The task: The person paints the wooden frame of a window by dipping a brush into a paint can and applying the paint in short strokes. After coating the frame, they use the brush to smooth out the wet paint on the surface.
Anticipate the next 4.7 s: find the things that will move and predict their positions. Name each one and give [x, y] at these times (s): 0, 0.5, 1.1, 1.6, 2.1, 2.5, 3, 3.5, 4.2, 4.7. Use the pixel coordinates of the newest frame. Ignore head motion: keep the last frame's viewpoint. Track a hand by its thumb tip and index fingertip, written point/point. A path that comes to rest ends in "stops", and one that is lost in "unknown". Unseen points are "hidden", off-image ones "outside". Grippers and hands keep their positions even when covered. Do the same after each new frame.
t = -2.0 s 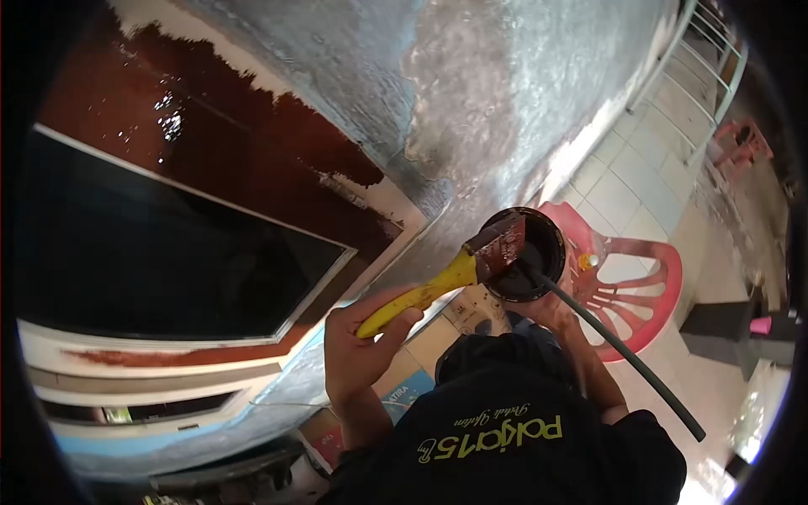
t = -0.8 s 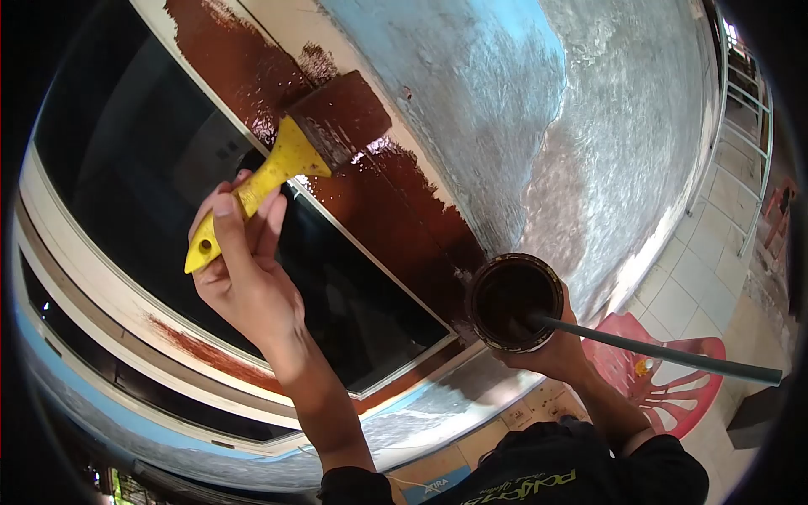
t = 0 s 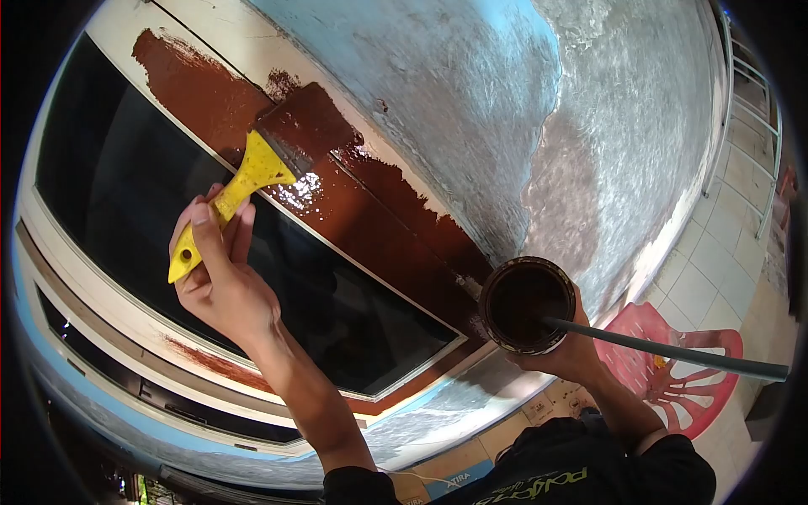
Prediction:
yellow-handled paintbrush: [265, 164] [244, 161] [238, 150] [300, 194] [307, 200] [316, 200] [318, 214] [325, 200] [312, 201] [276, 180]
can of brown paint with stirring rod: [528, 306] [528, 307] [532, 309] [535, 309] [538, 310] [540, 309] [545, 307] [543, 306] stops
left hand: [194, 212]/[203, 196] [175, 211]/[183, 195] [169, 209]/[177, 192] [234, 242]/[237, 224] [241, 256]/[243, 234] [258, 254]/[258, 236] [263, 268]/[263, 247] [266, 255]/[265, 237] [257, 255]/[256, 235] [218, 236]/[221, 217]
right hand: [517, 358]/[551, 277] [518, 360]/[549, 277] [522, 360]/[552, 278] [527, 358]/[557, 281] [527, 357]/[559, 282] [530, 357]/[562, 281] [534, 355]/[566, 278] unknown

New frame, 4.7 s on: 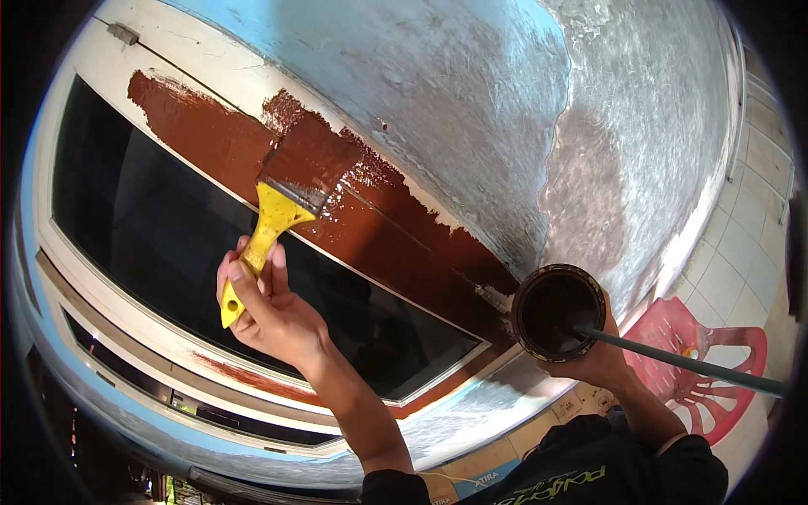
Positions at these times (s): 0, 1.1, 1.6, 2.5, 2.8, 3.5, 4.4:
yellow-handled paintbrush: [280, 210] [249, 187] [256, 181] [231, 184] [223, 188] [246, 218] [284, 204]
left hand: [229, 270]/[232, 248] [195, 250]/[200, 229] [200, 238]/[207, 220] [178, 244]/[186, 223] [174, 249]/[181, 227] [200, 275]/[204, 252] [228, 263]/[232, 245]

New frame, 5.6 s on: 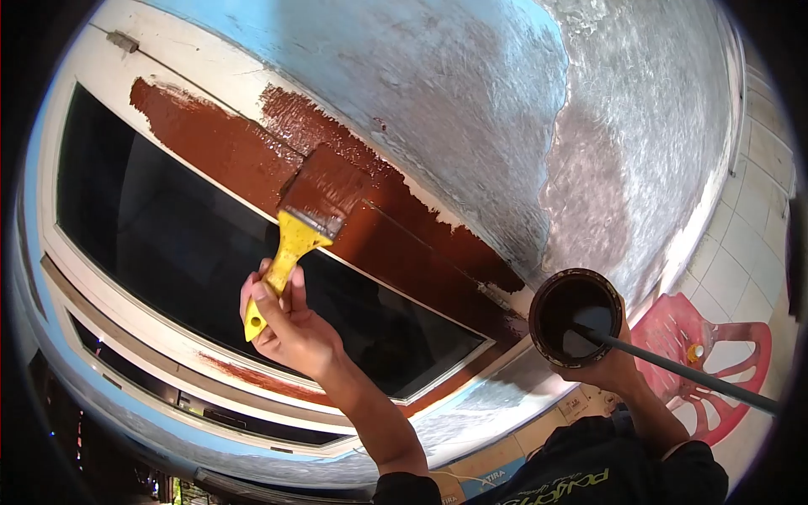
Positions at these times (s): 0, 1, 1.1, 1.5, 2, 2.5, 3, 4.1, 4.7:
yellow-handled paintbrush: [300, 236] [354, 241] [349, 247] [344, 244] [342, 235] [332, 242] [322, 235] [304, 230] [308, 224]
left hand: [253, 291]/[254, 271] [307, 297]/[305, 275] [304, 302]/[302, 279] [301, 300]/[300, 275] [299, 290]/[298, 265] [291, 298]/[292, 271] [280, 291]/[279, 267] [261, 288]/[262, 259] [265, 280]/[265, 254]

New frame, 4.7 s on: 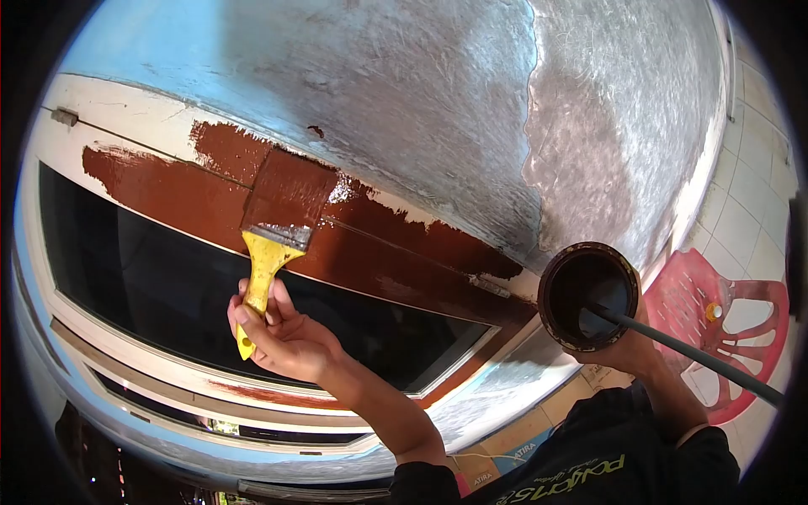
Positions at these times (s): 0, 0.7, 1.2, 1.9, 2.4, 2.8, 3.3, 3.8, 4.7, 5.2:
yellow-handled paintbrush: [270, 251] [267, 247] [255, 255] [243, 249] [229, 228] [225, 241] [332, 293] [350, 275] [349, 286] [350, 282]
can of brown paint with stirring rod: [588, 297] [589, 295] [590, 294] [589, 294] [590, 295] [590, 296] [596, 299] [598, 302] [605, 308] [597, 312]
left hand: [237, 318]/[235, 290] [230, 313]/[232, 284] [223, 319]/[222, 292] [210, 316]/[211, 286] [194, 299]/[196, 271] [194, 310]/[196, 284] [290, 356]/[288, 329] [315, 338]/[309, 315] stops
right hand: [571, 346]/[594, 290] [573, 349]/[592, 292] [573, 346]/[595, 283] [572, 342]/[597, 282] [573, 345]/[602, 280] [575, 349]/[607, 272] [580, 350]/[601, 301] [582, 356]/[605, 298] [585, 358]/[614, 298] [579, 366]/[595, 317]

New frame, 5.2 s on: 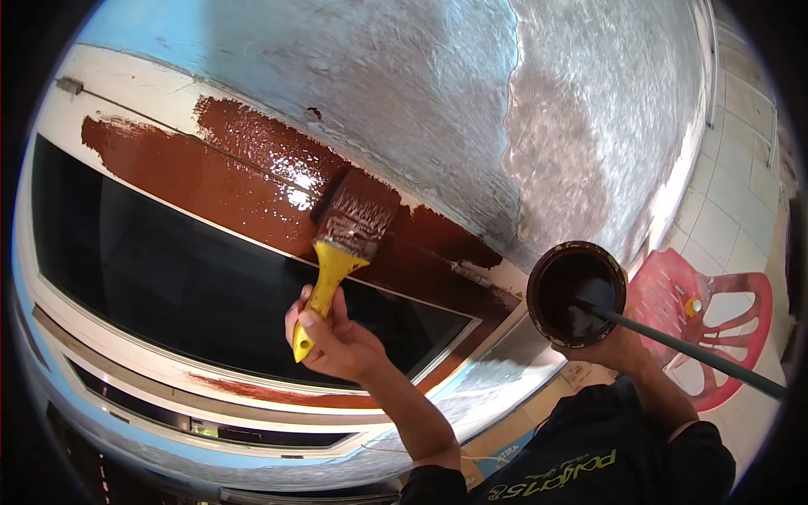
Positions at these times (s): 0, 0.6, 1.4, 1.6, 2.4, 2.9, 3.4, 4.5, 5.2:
yellow-handled paintbrush: [337, 261] [333, 273] [331, 266] [332, 262] [323, 263] [325, 254] [310, 262] [339, 272] [351, 272]
left hand: [300, 319]/[297, 296] [300, 324]/[297, 305] [298, 319]/[299, 292] [297, 314]/[298, 288] [288, 316]/[288, 289] [286, 307]/[287, 283] [274, 317]/[271, 294] [304, 323]/[301, 302] [319, 318]/[314, 297]
right hand: [562, 347]/[575, 299] [562, 344]/[594, 272] [570, 343]/[579, 296] [568, 341]/[576, 293] [566, 336]/[582, 280] [564, 333]/[580, 279] [563, 333]/[581, 280] [565, 335]/[573, 296] [568, 337]/[575, 295]

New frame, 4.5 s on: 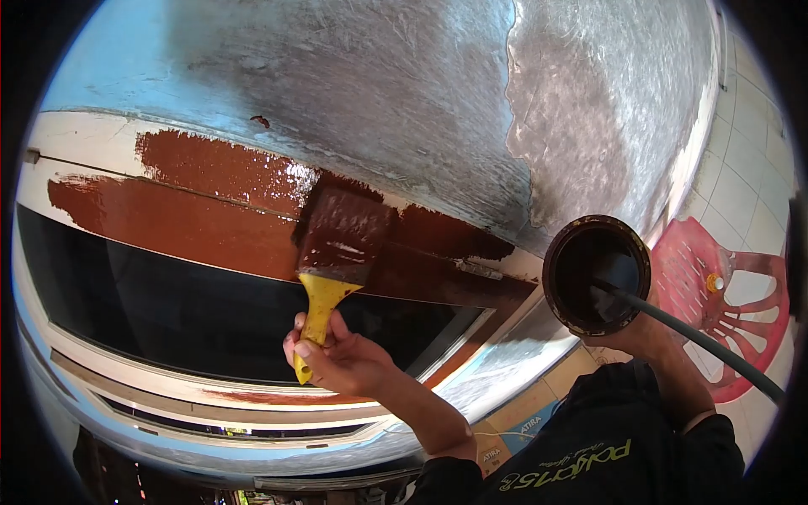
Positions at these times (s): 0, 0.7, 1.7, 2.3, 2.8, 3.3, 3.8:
yellow-handled paintbrush: [327, 288] [340, 287] [342, 292] [356, 286] [356, 289] [357, 291] [356, 296]
left hand: [295, 350]/[291, 324] [309, 344]/[305, 318] [312, 349]/[307, 323] [325, 346]/[318, 325] [327, 345]/[320, 321] [328, 352]/[320, 331] [328, 356]/[320, 332]

